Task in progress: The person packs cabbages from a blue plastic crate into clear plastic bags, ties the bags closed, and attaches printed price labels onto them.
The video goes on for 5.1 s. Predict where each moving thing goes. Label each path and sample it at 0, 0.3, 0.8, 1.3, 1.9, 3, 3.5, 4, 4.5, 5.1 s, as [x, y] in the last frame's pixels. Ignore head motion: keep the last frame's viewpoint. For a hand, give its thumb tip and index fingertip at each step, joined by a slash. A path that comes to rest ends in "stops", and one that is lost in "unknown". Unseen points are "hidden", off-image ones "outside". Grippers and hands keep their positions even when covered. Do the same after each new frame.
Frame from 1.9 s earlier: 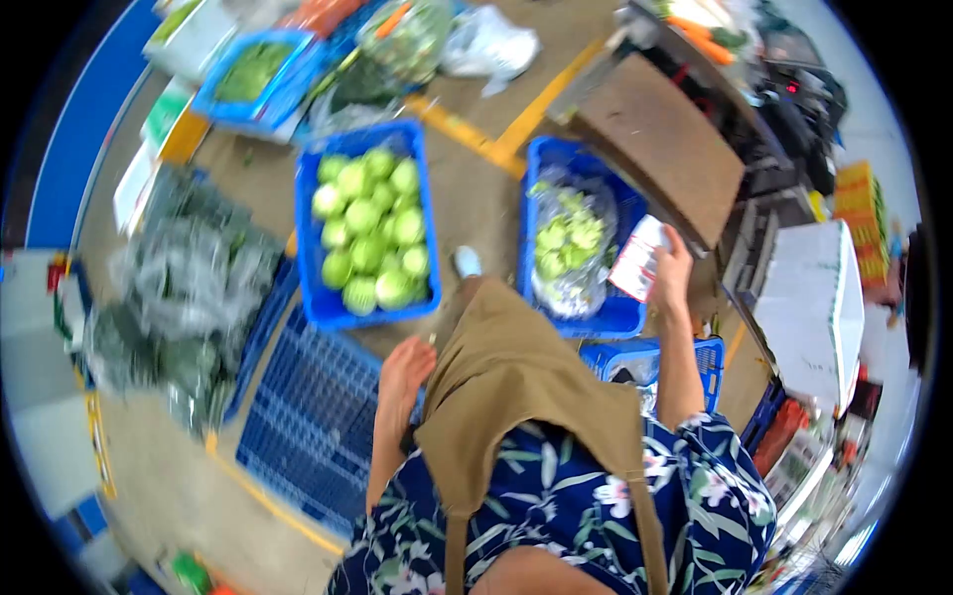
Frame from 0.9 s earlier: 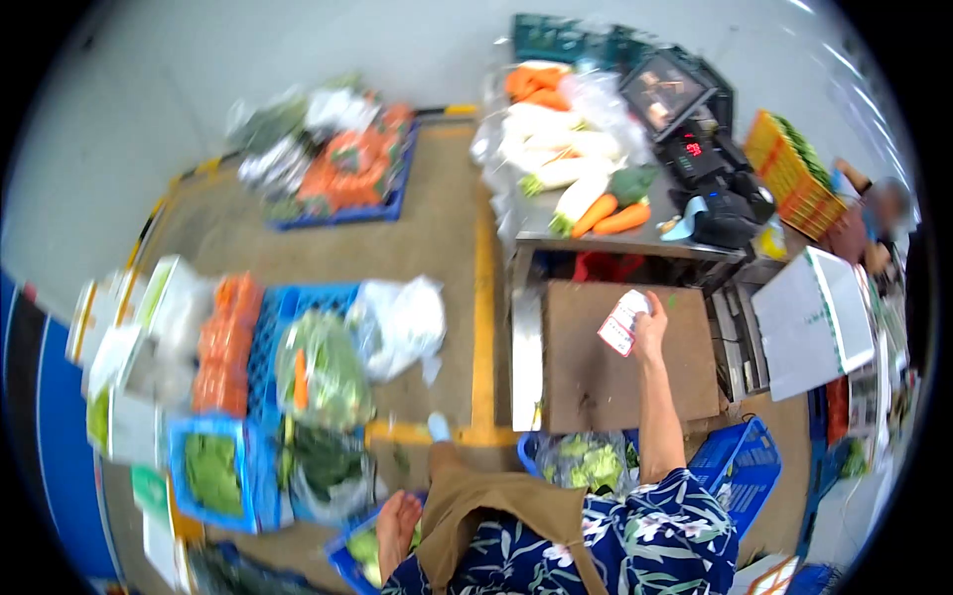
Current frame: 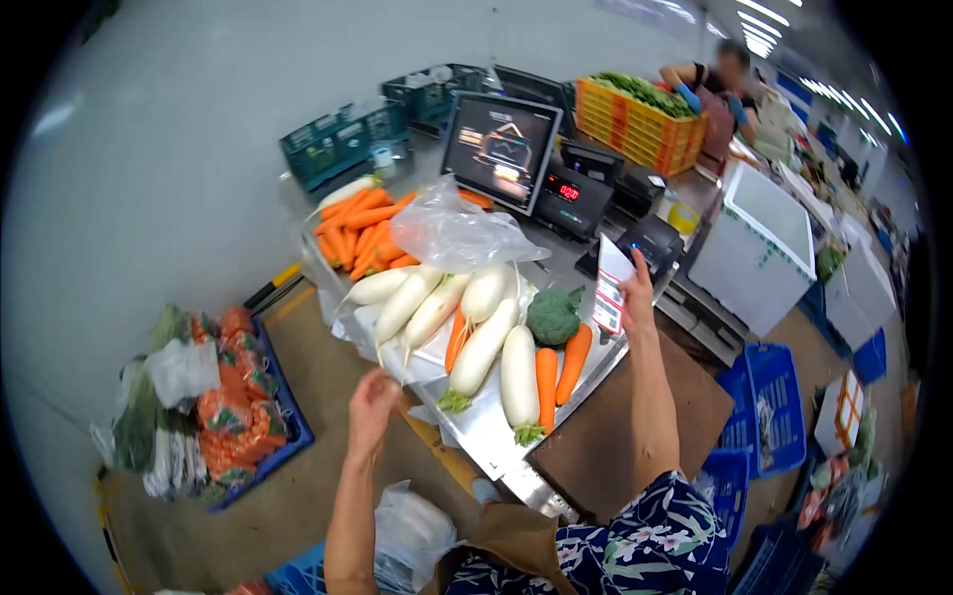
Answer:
strip of printed price labels: [610, 286] [602, 292] [598, 329] hidden hidden [732, 531] hidden hidden hidden hidden
clear plastic bag: [454, 231] [465, 231] [476, 252] [435, 243] [561, 388] outside outside outside outside outside
left hand: [395, 386]/[388, 373] [444, 238]/[432, 218] [452, 221]/[445, 203] [366, 224]/[364, 220] [472, 284]/[468, 256] outside outside outside outside outside
right hand: [620, 288]/[632, 249] [612, 290]/[617, 250] [613, 317]/[615, 287] [608, 321]/[616, 292] [673, 398]/[683, 379] outside outside outside outside outside

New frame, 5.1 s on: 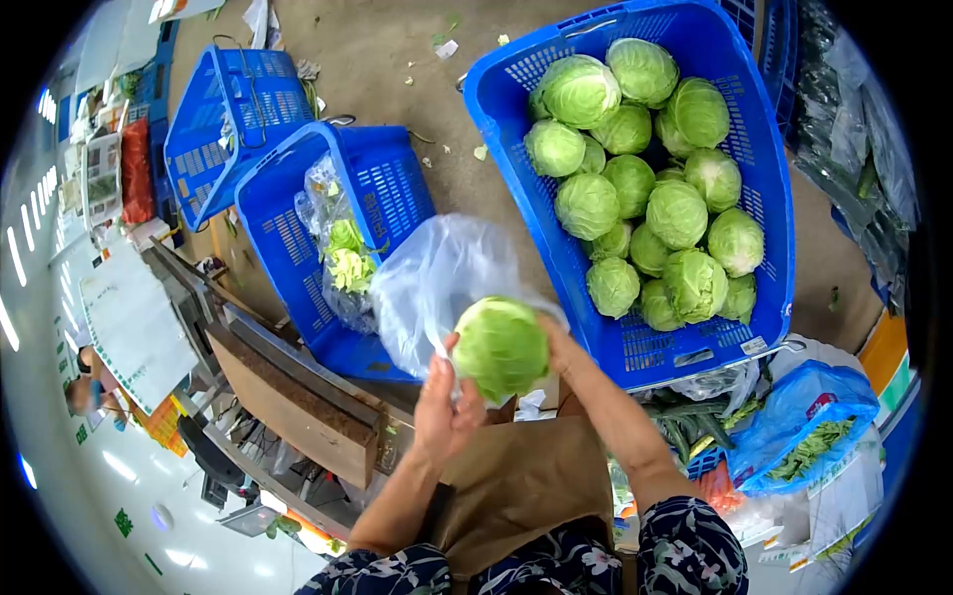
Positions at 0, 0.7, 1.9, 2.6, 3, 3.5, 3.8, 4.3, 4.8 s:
clear plastic bag: [444, 286] [492, 304] [514, 310] [498, 295] [498, 295] [499, 291] [489, 290] stops
green cabbage: [500, 348] [504, 271] [525, 271] stops
green cabbage: [587, 205] [583, 205] [588, 203] [540, 375] [519, 349] [524, 318] [505, 307] [462, 280] [462, 280]
loose cabbage leaf: hidden hidden [553, 282] [523, 321] [354, 342] [342, 278] stops
left hand: [442, 361]/[457, 343] [426, 371]/[438, 351] [541, 283]/[527, 285] [502, 317]/[509, 320] [354, 341]/[356, 337] [478, 313]/[476, 320] [462, 332]/[464, 342] [438, 351]/[440, 345] [437, 348]/[446, 340]
right hand: [529, 310]/[500, 311] [591, 183]/[611, 208] [609, 197]/[602, 197] [561, 400]/[562, 339] [539, 344]/[531, 332] [543, 314]/[538, 306] [502, 309]/[524, 293] [579, 72]/[597, 89] [603, 99]/[608, 91]

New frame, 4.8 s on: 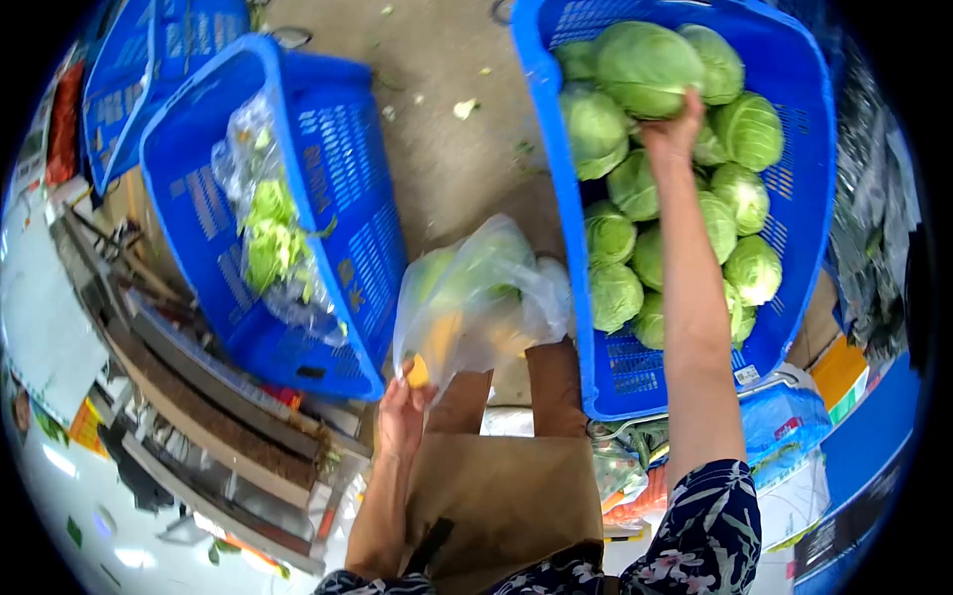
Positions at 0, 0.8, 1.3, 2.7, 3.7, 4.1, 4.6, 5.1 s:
clear plastic bag: [476, 300] [474, 298] [462, 293] [457, 281] [472, 279] [453, 368] [381, 554] outside
green cabbage: [432, 278] [432, 278] [432, 278] [432, 278] [420, 273] [381, 388] [313, 580] outside
green cabbage: [648, 68] [466, 312] [466, 312] [466, 312] [466, 323] [488, 407] outside outside
green cabbage: [593, 128] [593, 128] [606, 109] [448, 231] [444, 235] [393, 349] [289, 564] outside
green cabbage: [715, 226] [715, 226] [715, 226] [696, 226] [466, 278] [496, 334] [388, 583] outside
left hand: [403, 378]/[411, 363] [380, 378]/[404, 356] [406, 352]/[415, 332] [425, 325]/[428, 314] [422, 355]/[430, 340] [408, 534]/[427, 505] outside outside
right hand: [688, 85]/[676, 76] [578, 249]/[577, 233] [609, 106]/[621, 91] [686, 230]/[710, 189] [512, 285]/[538, 258] [527, 350]/[551, 304] outside unknown

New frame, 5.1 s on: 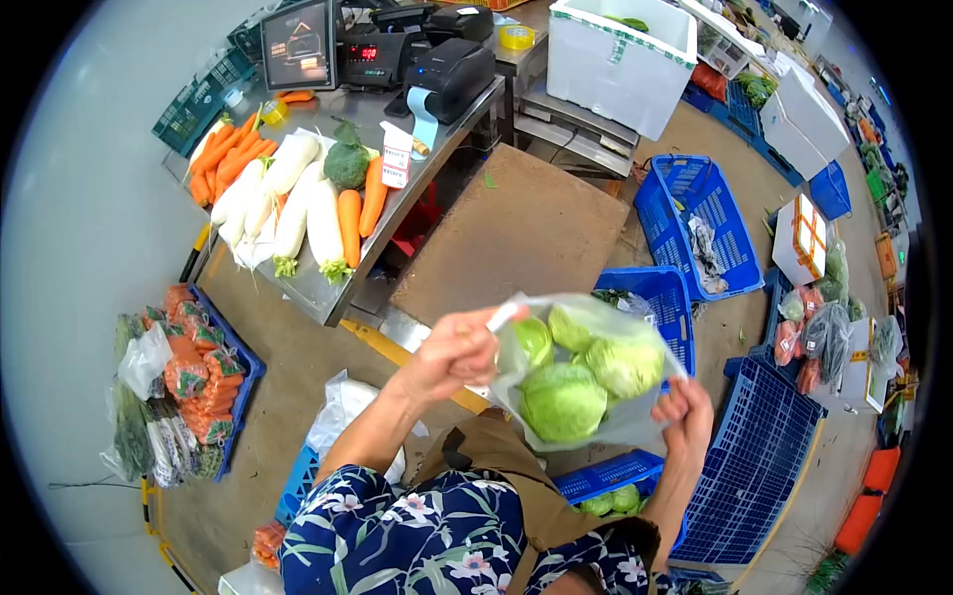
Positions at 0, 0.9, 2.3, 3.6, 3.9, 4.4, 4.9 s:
clear plastic bag: [584, 372] [506, 275] [514, 282] [514, 282] [514, 282] [511, 276] [503, 269]
green cabbage: [524, 342] [459, 255] hidden hidden hidden hidden hidden
green cabbage: [563, 402] [495, 306] hidden hidden hidden [498, 307] [498, 307]
green cabbage: [625, 361] [511, 249] [527, 245] stops
green cabbage: [599, 500] [599, 500] [599, 500] [626, 537] [649, 527] [549, 405] [464, 264]
left hand: [486, 326]/[523, 314] [448, 254]/[458, 248] [635, 504]/[637, 498] [657, 522]/[654, 521] [706, 501]/[706, 490] [458, 273]/[440, 266] [429, 241]/[433, 236]
right hand: [683, 381]/[676, 382] [552, 244]/[552, 251] [624, 498]/[617, 497] [646, 564]/[641, 561] [676, 541]/[670, 522] [600, 381]/[558, 370] [465, 264]/[477, 225]

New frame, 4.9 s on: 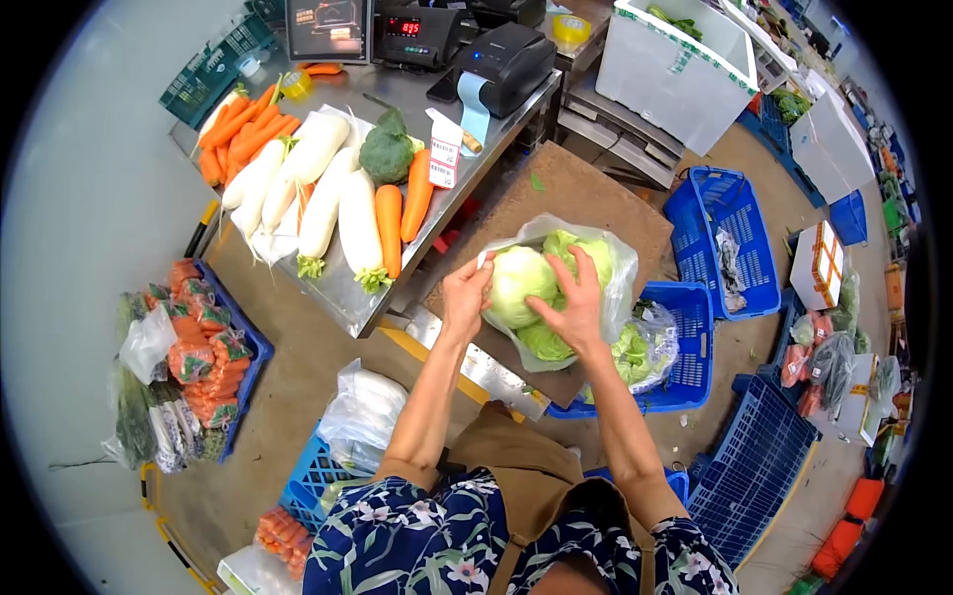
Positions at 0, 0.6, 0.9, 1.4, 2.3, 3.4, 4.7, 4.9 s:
green cabbage: [585, 262] [585, 262] [585, 262] [585, 262] [585, 262] [585, 262] [565, 267] [566, 268]
green cabbage: [520, 286] [482, 314] stops
left hand: [493, 265]/[495, 257] [509, 268]/[511, 277] [482, 284]/[483, 290] [454, 315]/[452, 310] [450, 320]/[441, 311] [452, 312]/[451, 309] [548, 249]/[562, 255] [548, 245]/[562, 256]
right hand: [534, 298]/[553, 257] [574, 292]/[574, 275] [590, 298]/[588, 287] [548, 318]/[543, 307] [532, 320]/[542, 300] [539, 311]/[547, 307] [580, 255]/[599, 247] [587, 255]/[595, 251]

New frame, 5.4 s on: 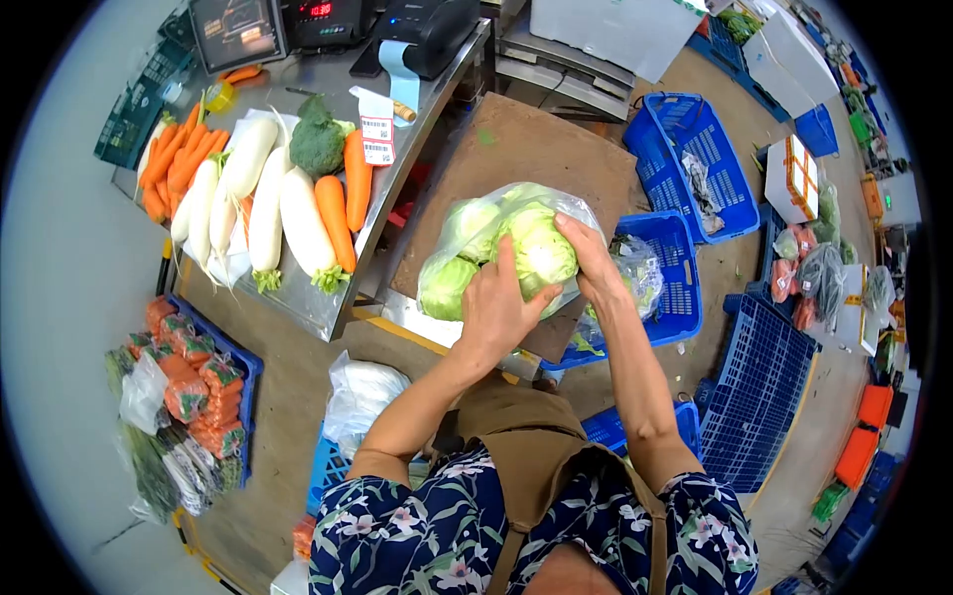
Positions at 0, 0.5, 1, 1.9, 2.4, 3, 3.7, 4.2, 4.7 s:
green cabbage: [538, 248] [672, 354] [746, 464] [668, 460] [695, 469] [695, 469] hidden hidden hidden
green cabbage: hidden hidden [653, 412] [653, 412] [652, 410] [671, 443] [700, 407] [544, 271] [528, 222]
left hand: [551, 286]/[510, 239] [667, 264]/[662, 273] [690, 348]/[677, 345] [664, 430]/[661, 425] [662, 405]/[649, 395] [688, 436]/[679, 431] [680, 364]/[671, 363] [441, 303]/[417, 296] [427, 289]/[412, 286]
right hand: [560, 218]/[543, 217] [656, 320]/[630, 306] [697, 439]/[693, 424] [630, 442]/[623, 445] [662, 419]/[658, 419] [677, 465]/[680, 466] [736, 419]/[714, 381] [557, 280]/[565, 239] [515, 239]/[550, 201]

